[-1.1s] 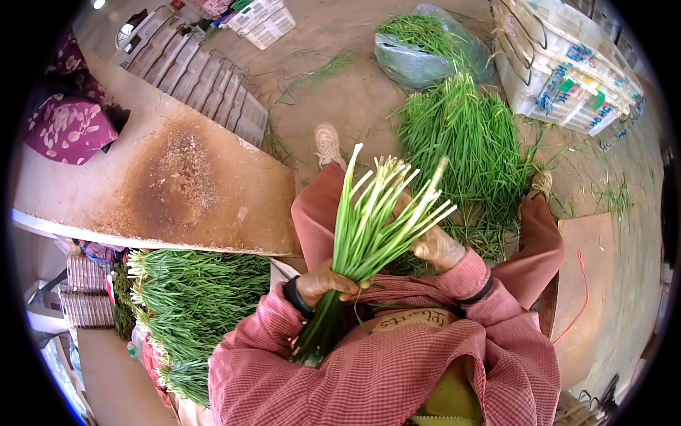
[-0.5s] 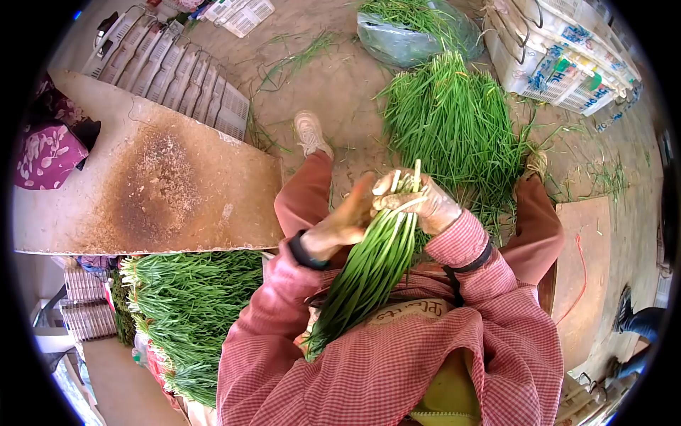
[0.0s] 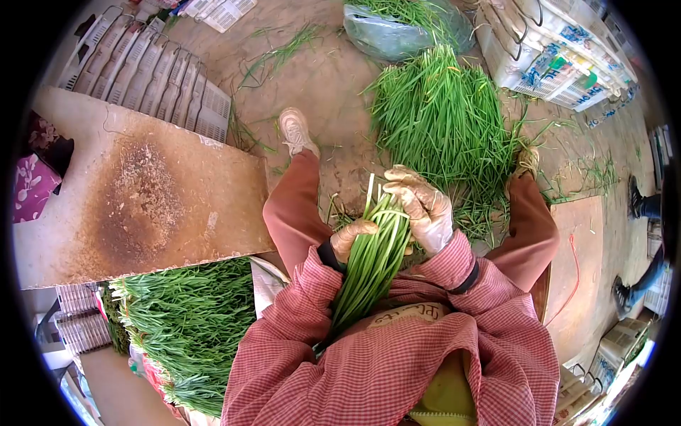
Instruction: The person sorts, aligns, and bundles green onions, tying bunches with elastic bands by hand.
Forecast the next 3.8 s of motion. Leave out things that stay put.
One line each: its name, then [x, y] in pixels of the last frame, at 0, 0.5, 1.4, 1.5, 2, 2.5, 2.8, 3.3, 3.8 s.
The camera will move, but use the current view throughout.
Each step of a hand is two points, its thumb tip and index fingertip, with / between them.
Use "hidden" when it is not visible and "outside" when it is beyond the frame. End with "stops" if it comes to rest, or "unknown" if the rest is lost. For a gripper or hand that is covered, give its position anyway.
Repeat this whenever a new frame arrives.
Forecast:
bunch of green onions: [372, 253] [387, 256] [557, 295] [563, 284] [583, 238] stops
bunch of green onions: hidden hidden hidden hidden hidden [439, 73] [449, 87] [451, 81] [458, 88]
left hand: [376, 227]/[406, 217] [408, 242]/[420, 224] [506, 149]/[501, 139] [471, 134]/[465, 127] [419, 82]/[408, 80] [445, 72]/[427, 68] [456, 104]/[435, 78] [456, 92]/[441, 76] [451, 106]/[447, 90]
right hand: [403, 191]/[391, 184] [406, 179]/[401, 148] [572, 267]/[577, 272] [569, 265]/[583, 272] [499, 94]/[514, 89] [432, 55]/[453, 49] [445, 85]/[456, 76] [448, 78]/[457, 60] [450, 87]/[455, 79]

